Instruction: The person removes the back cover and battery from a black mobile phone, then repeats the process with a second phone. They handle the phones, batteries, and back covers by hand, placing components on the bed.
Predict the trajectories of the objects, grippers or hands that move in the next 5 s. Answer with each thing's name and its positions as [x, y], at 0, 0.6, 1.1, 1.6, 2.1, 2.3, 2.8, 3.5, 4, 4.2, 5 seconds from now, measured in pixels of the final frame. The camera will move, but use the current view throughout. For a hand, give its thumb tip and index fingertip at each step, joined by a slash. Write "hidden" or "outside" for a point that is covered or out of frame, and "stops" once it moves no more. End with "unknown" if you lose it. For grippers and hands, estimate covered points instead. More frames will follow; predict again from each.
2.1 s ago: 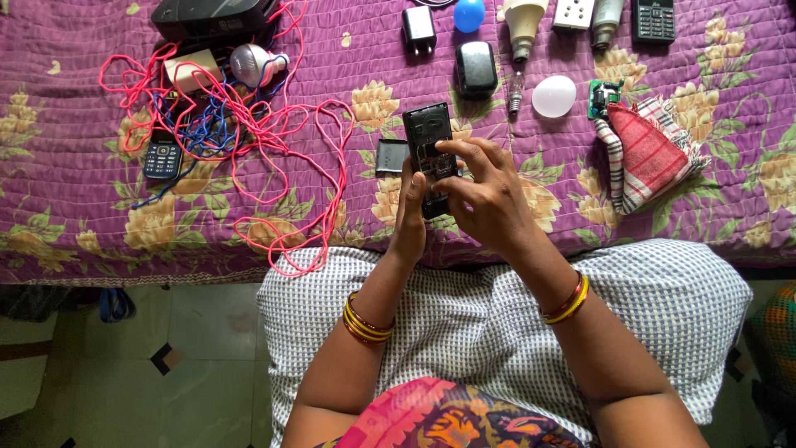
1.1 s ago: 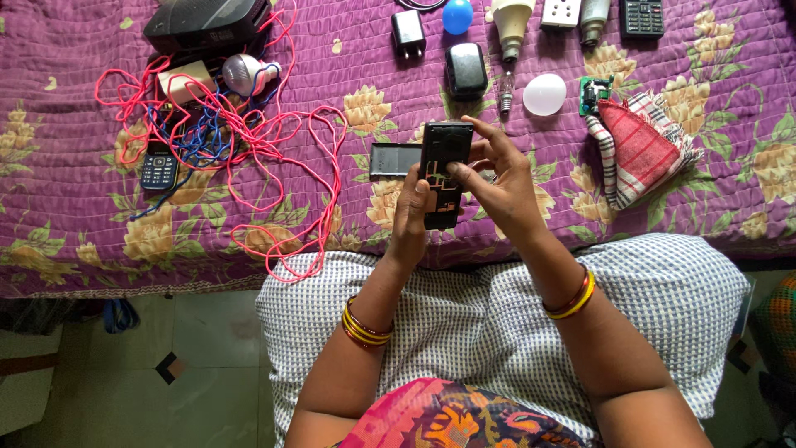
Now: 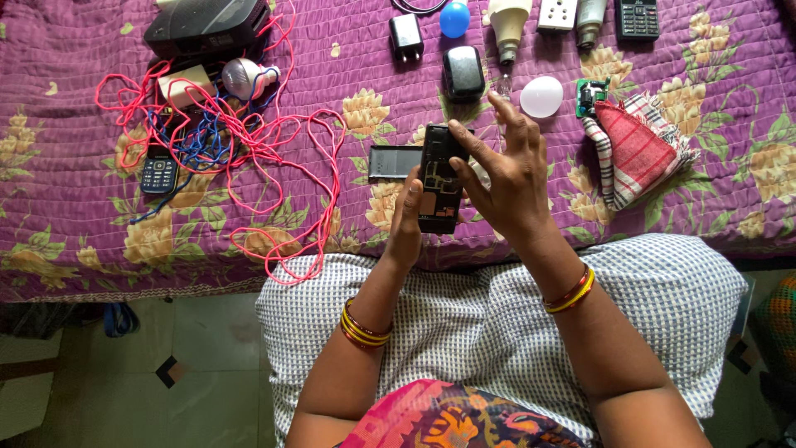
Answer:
black keypad phone: [442, 178] [387, 159] [407, 163] [428, 163] [432, 170] [435, 173] [378, 156] [372, 154] [363, 155] [342, 151] [378, 154]
black phone back cover: [399, 162] [399, 162] [399, 162] [399, 162] [399, 162] [399, 162] [399, 162] [427, 165] [438, 122] [427, 168] [457, 158]
silver phone battery: hidden [478, 172] [455, 175] [428, 180] [426, 181] [429, 182] [381, 167] [381, 175] [372, 175] [353, 169] [384, 172]
left hand: [413, 181]/[443, 167] [353, 170]/[395, 151] [372, 171]/[415, 155] [397, 178]/[420, 157] [408, 179]/[421, 157] [421, 182]/[430, 158] [372, 169]/[382, 145] [356, 165]/[377, 144] [349, 165]/[361, 139] [331, 163]/[341, 137] [364, 156]/[380, 147]
right hand: [452, 161]/[453, 128] [474, 193]/[481, 154] [482, 146]/[481, 137] [429, 197]/[421, 181] [433, 194]/[433, 175] [435, 187]/[433, 168] [461, 158]/[462, 143] [440, 189]/[444, 152] [458, 161]/[477, 125] [444, 193]/[464, 145] [465, 185]/[481, 149]

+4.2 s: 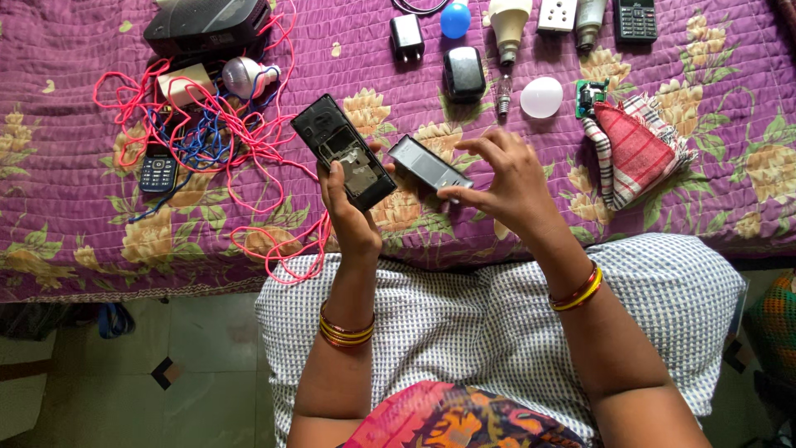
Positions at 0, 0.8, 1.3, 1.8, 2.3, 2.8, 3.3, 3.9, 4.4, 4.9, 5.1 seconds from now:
black keypad phone: [345, 152] [378, 156] [411, 151] stops
black phone back cover: [429, 168] [457, 158] [454, 143] [463, 250] [465, 219] [467, 178] [459, 200] [439, 176] [449, 198] [450, 217] [418, 185]
silver phone battery: [356, 169] [385, 173] [397, 168] stops
red and white checked cloth: [636, 151] [636, 151] [636, 151] [636, 151] [636, 151] [636, 151] [616, 146] [459, 209] [473, 188] [463, 189] [483, 215]
left hand: [334, 164]/[343, 138] [365, 158]/[381, 149] [395, 170]/[392, 140] [406, 174]/[415, 148] [407, 173]/[420, 161] [469, 186]/[461, 145] [432, 155]/[472, 140] [407, 158]/[437, 134] [415, 168]/[444, 145] [420, 170]/[453, 149] [367, 153]/[401, 132]
right hand: [444, 194]/[464, 146] [464, 187]/[480, 151] [451, 182]/[474, 146] [498, 155]/[534, 127] [451, 287]/[459, 291] [474, 204]/[477, 191] [602, 158]/[624, 116] [444, 228]/[446, 202] [463, 200]/[469, 188] [449, 203]/[447, 184] [466, 227]/[461, 207]

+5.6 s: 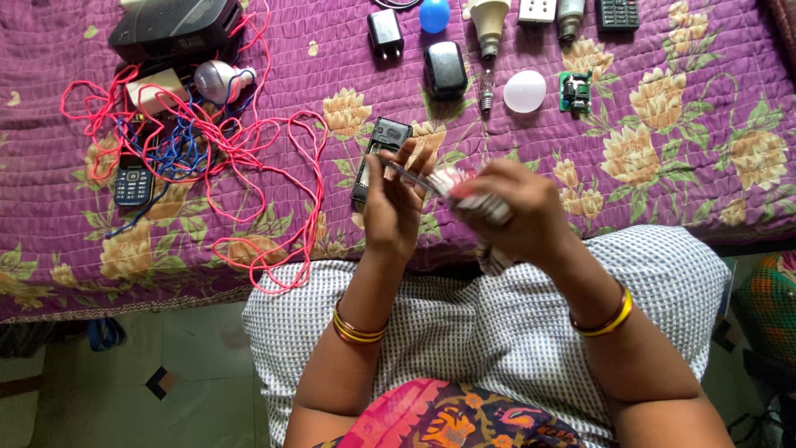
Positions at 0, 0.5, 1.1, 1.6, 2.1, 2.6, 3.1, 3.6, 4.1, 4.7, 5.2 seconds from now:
black keypad phone: [379, 156] [379, 156] [379, 156] [379, 156] [405, 173] [424, 182] [456, 197] [426, 181] [424, 176] [443, 174] [424, 176]
black phone back cover: [410, 175] [473, 164] [488, 134] [522, 151] [490, 169] [483, 165] [478, 169] [431, 173] [434, 168] [445, 162] [439, 168]
silver phone battery: [377, 171] [377, 171] [377, 171] [377, 171] [380, 174] [392, 179] [438, 187] hidden hidden hidden hidden
red and white checked cloth: [479, 205] [517, 155] [677, 122] [663, 145] stops
left hand: [365, 160]/[394, 154] [457, 190]/[461, 170] [452, 183]/[458, 160] [480, 195]/[501, 195] [392, 186]/[367, 155] [422, 208]/[361, 156] [412, 187]/[411, 205] [389, 164]/[386, 152] [401, 161]/[397, 148] [414, 162]/[418, 134] [418, 181]/[407, 124]
right hand: [453, 211]/[457, 185] [484, 151]/[518, 134] [660, 105]/[704, 83] [517, 182]/[513, 125] [493, 157]/[490, 131] [480, 192]/[487, 150] [470, 188]/[482, 151] [439, 199]/[441, 167] [433, 198]/[434, 162] [445, 195]/[442, 155] [440, 208]/[435, 164]

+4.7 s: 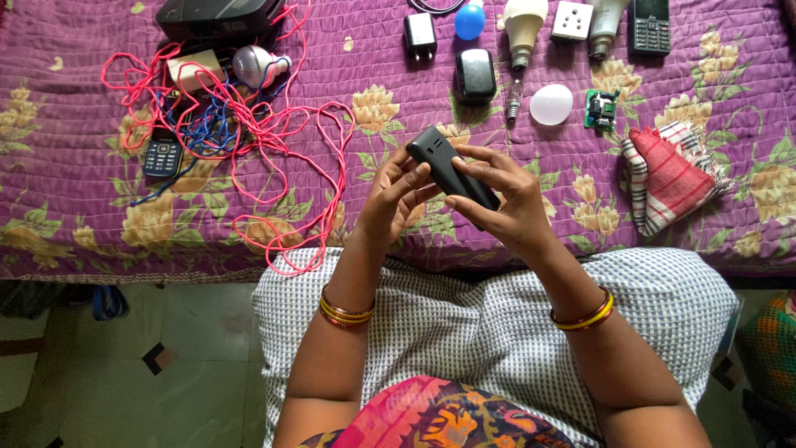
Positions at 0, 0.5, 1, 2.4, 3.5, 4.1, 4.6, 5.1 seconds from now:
black keypad phone: [451, 174] [443, 177] [439, 187] [449, 182] [428, 164] [428, 165] [435, 167] [437, 170]
black phone back cover: [454, 169] [447, 173] [444, 184] [453, 177] [431, 155] [432, 157] [438, 160] [441, 163]
left hand: [423, 166]/[430, 139] [425, 183]/[420, 128] [421, 204]/[412, 129] [443, 205]/[423, 131] [392, 155]/[391, 131] [400, 166]/[385, 120] [409, 174]/[385, 117] [412, 179]/[390, 122]
right hand: [450, 201]/[452, 161] [444, 213]/[444, 169] [443, 221]/[440, 178] [444, 209]/[437, 172] [467, 190]/[477, 157] [474, 198]/[476, 173] stops

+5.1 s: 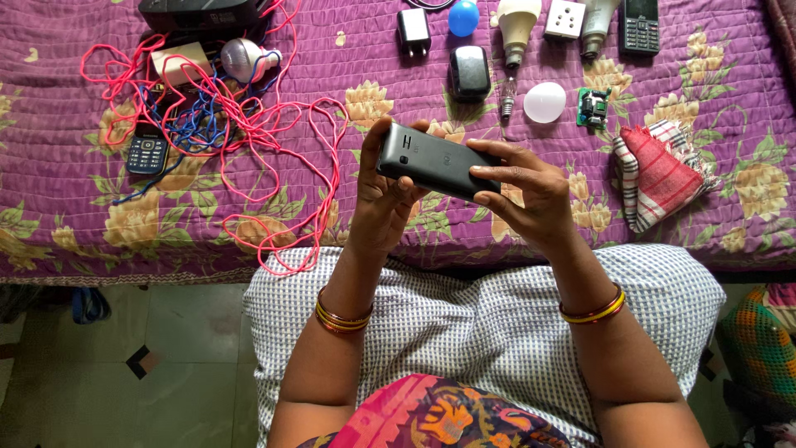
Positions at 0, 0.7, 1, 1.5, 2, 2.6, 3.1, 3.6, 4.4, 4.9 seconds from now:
black keypad phone: [438, 171] [440, 174] [445, 174] [433, 167] [428, 171] [434, 170] [453, 180] [450, 180] [456, 188] [445, 175]
black phone back cover: [439, 163] [457, 141] [464, 137] [435, 159] [431, 162] [436, 162] [455, 171] [452, 174] [452, 178] [445, 165]
left hand: [409, 179]/[386, 119] [418, 178]/[393, 117] [421, 179]/[399, 120] [405, 171]/[381, 114] [395, 165]/[383, 127] [406, 169]/[389, 137] [441, 189]/[415, 134] [429, 184]/[411, 140] [435, 188]/[426, 169] [402, 177]/[399, 161]
right hand: [472, 200]/[471, 170] [511, 162]/[496, 145] [511, 157]/[506, 144] [464, 193]/[460, 168] [459, 206]/[461, 167] [463, 197]/[461, 166] [462, 194]/[457, 165] [449, 207]/[447, 176] [455, 201]/[459, 173] [490, 197]/[491, 170]

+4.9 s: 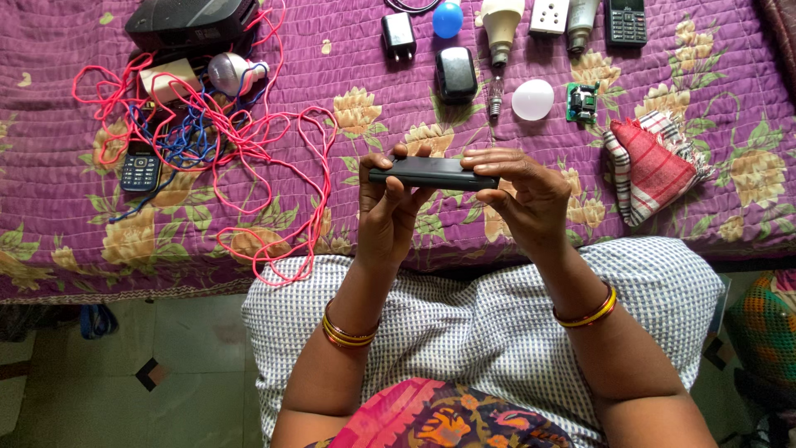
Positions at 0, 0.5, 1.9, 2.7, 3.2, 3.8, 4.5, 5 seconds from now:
black keypad phone: [433, 178] [470, 163] [430, 176] [451, 155] [678, 26] [651, 11] [667, 11] [667, 11]
black phone back cover: [433, 168] hidden [431, 166] [452, 150] hidden hidden hidden hidden
left hand: [392, 182]/[388, 167] [440, 198]/[424, 146] [414, 187]/[409, 153] [393, 158]/[373, 128] [392, 150]/[395, 141] [414, 156]/[414, 145] [413, 208]/[399, 185] [410, 222]/[402, 198]
right hand: [477, 197]/[477, 171] [511, 141]/[501, 133] [473, 168]/[458, 162] [480, 169]/[483, 150] [662, 58]/[678, 30] [628, 52]/[644, 33] [541, 64]/[538, 64] [449, 132]/[449, 131]

